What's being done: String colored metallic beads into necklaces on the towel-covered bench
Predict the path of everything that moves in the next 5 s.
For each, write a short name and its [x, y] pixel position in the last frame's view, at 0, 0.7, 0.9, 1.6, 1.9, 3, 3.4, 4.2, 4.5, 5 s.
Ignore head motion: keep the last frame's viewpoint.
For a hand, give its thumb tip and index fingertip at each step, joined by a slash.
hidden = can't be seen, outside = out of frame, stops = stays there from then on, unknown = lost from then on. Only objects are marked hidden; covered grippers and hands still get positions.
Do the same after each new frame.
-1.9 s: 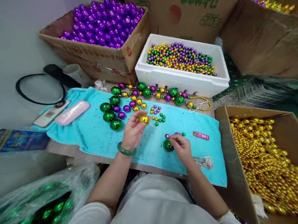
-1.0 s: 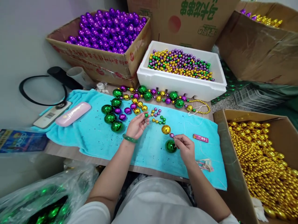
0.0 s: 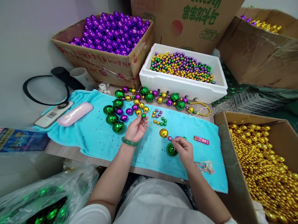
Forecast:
partly strung bead necklace: [171, 149] [169, 146] [170, 147] [169, 147] [169, 147] [163, 145] [164, 144] [165, 143] [166, 143] [164, 144]
medium gold bead: [163, 133] [167, 130] [167, 130] [161, 133] [161, 133] [155, 131] [157, 131] [158, 132] [159, 132] [156, 132]
small green bead: [143, 116] [163, 125] [163, 125] [156, 128] [155, 128] [150, 128] [151, 128] [152, 129] [153, 129] [151, 129]
medium purple bead: [124, 118] [124, 118] [126, 118] [134, 117] [135, 118] [134, 120] [134, 122] [135, 123] [136, 124] [142, 126]
long beading needle with thread: [172, 140] [174, 138] [174, 139] [170, 140] [170, 141] [163, 137] [165, 136] [166, 137] [167, 137] [165, 136]
left hand: [142, 114]/[145, 113] [148, 122]/[149, 118] [129, 117]/[127, 115] [131, 114]/[136, 111] [132, 116]/[136, 113] [133, 121]/[132, 114] [134, 124]/[133, 116] [136, 126]/[134, 117] [137, 127]/[135, 118] [140, 127]/[141, 120]
right hand: [173, 142]/[173, 143] [172, 138]/[173, 140] [173, 138]/[174, 140] [170, 141]/[170, 143] [171, 142]/[170, 143] [163, 138]/[164, 139] [164, 136]/[164, 138] [165, 137]/[166, 138] [166, 137]/[167, 138] [163, 137]/[164, 135]

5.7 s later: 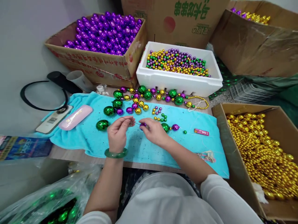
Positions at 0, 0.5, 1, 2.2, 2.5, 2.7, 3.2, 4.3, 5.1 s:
partly strung bead necklace: [165, 128] [165, 129] [172, 127] [174, 129] stops
medium purple bead: [143, 125] [144, 131] [155, 125] stops
small gold bead: hidden hidden hidden hidden [151, 111] [148, 111] [145, 112] [159, 137] [159, 137]
large green bead: [118, 126] [118, 126] [118, 126] [118, 126] [118, 126] [118, 126] [118, 126] [127, 124] [139, 125]
long beading needle with thread: [136, 123] [133, 123] hidden [151, 132] [162, 129] [162, 126] [159, 126] [152, 134] [153, 133]
left hand: [128, 119]/[130, 117] [137, 130]/[132, 120] [155, 128]/[153, 121] [154, 114]/[156, 112] [152, 112]/[152, 109] [148, 112]/[149, 108] [144, 113]/[144, 109] [132, 125]/[126, 118] [144, 129]/[138, 118]

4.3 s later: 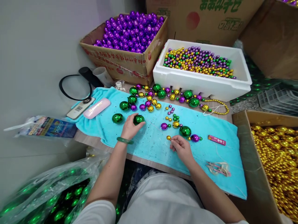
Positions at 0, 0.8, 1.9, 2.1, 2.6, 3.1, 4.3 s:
large green bead: [139, 120] [150, 123] [156, 124] [156, 125] [155, 124] [155, 123] [158, 128]
long beading needle with thread: [162, 133] [163, 133] [167, 133] [168, 133] [167, 133] [167, 132] [168, 135]
left hand: [144, 122]/[138, 114] [154, 127]/[151, 116] [160, 131]/[151, 113] [160, 132]/[153, 113] [159, 130]/[151, 114] [158, 127]/[154, 115] [161, 135]/[159, 118]

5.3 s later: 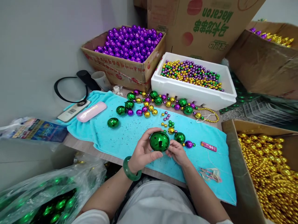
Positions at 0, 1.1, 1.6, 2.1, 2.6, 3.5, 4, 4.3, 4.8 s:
small gold bead: hidden [168, 140] [168, 142] [170, 140] [169, 142] [168, 140] [168, 139] [170, 144] [172, 147]
large green bead: [159, 141] [145, 125] [145, 125] [151, 133] [152, 136] [162, 138] [160, 133] [161, 139] [163, 143]
long beading needle with thread: hidden [162, 137] [162, 138] [164, 138] [164, 140] [151, 129] [152, 127] [152, 134] [154, 137]
left hand: [161, 155]/[160, 131] [143, 125]/[145, 123] [143, 128]/[144, 121] [152, 143]/[149, 122] [153, 145]/[151, 125] [163, 146]/[160, 127] [156, 139]/[158, 123] [155, 122]/[157, 119] [165, 119]/[166, 117]
right hand: [167, 146]/[167, 147] [173, 146]/[169, 146] [174, 145]/[170, 146] [172, 142]/[171, 142] [170, 143]/[169, 143] [169, 143]/[168, 144] [169, 140]/[170, 143] [172, 144]/[172, 146] [175, 146]/[174, 149]

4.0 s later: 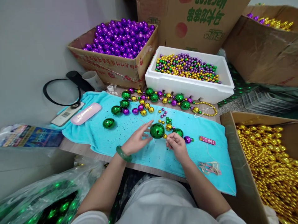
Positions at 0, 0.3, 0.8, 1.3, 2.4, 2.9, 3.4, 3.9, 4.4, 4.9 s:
partly strung bead necklace: [178, 133] [178, 133] [178, 133] [178, 133] [178, 133] [176, 135] [179, 134] [183, 131] stops
medium gold bead: [169, 127] [169, 127] [169, 127] hidden hidden hidden [172, 125] [178, 123] stops
medium purple bead: [158, 129] [158, 129] [158, 129] [158, 129] hidden hidden [167, 132] [169, 127] stops
small gold bead: [165, 136] [167, 141] [169, 144] [173, 137] hidden hidden [164, 136] [165, 131] stops
large green bead: [157, 131] [158, 137] [161, 140] [165, 131] [151, 133] [154, 134] [157, 136] [158, 131] stops
small purple bead: hidden hidden [158, 115] [144, 117] [147, 128] hidden hidden hidden [150, 135] [150, 135]
long beading needle with thread: [148, 125] [149, 132] [151, 135] [155, 123] [139, 126] [128, 123] [67, 187] [92, 159] [111, 138] [122, 156]
left hand: [152, 137]/[154, 121] [151, 119]/[154, 117] [162, 116]/[163, 114] [148, 119]/[146, 114] [132, 120]/[134, 119] [122, 129]/[120, 118] [155, 136]/[156, 129] [156, 132]/[155, 125] [146, 130]/[147, 126] [146, 120]/[148, 119]
right hand: [166, 138]/[167, 140] [169, 141]/[169, 143] [172, 143]/[172, 146] [177, 139]/[176, 141] [156, 132]/[156, 131] [137, 131]/[133, 131] [82, 189]/[79, 186] unknown

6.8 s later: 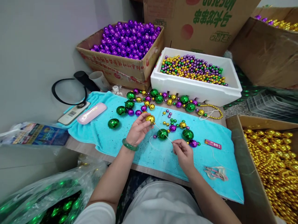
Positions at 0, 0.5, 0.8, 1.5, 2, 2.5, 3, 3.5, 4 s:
medium gold bead: [150, 120] [152, 122] [152, 121] [156, 123] [166, 134] [159, 126] [156, 125] [169, 141] [172, 140]
long beading needle with thread: [163, 134] [165, 134] [165, 133] [169, 134] [172, 139] [168, 137] [167, 137] [160, 134] [163, 132]
left hand: [150, 122]/[149, 115] [151, 125]/[151, 116] [151, 123]/[151, 116] [156, 129]/[155, 118] [166, 142]/[167, 127] [162, 131]/[159, 120] [164, 129]/[157, 122] [171, 121]/[174, 121] [174, 114]/[176, 112]
right hand: [174, 144]/[173, 146] [175, 142]/[174, 143] [175, 142]/[174, 143] [177, 140]/[176, 140] [176, 141]/[175, 142] [174, 143]/[172, 143] [173, 142]/[172, 143] [175, 145]/[174, 146] [178, 144]/[176, 145]

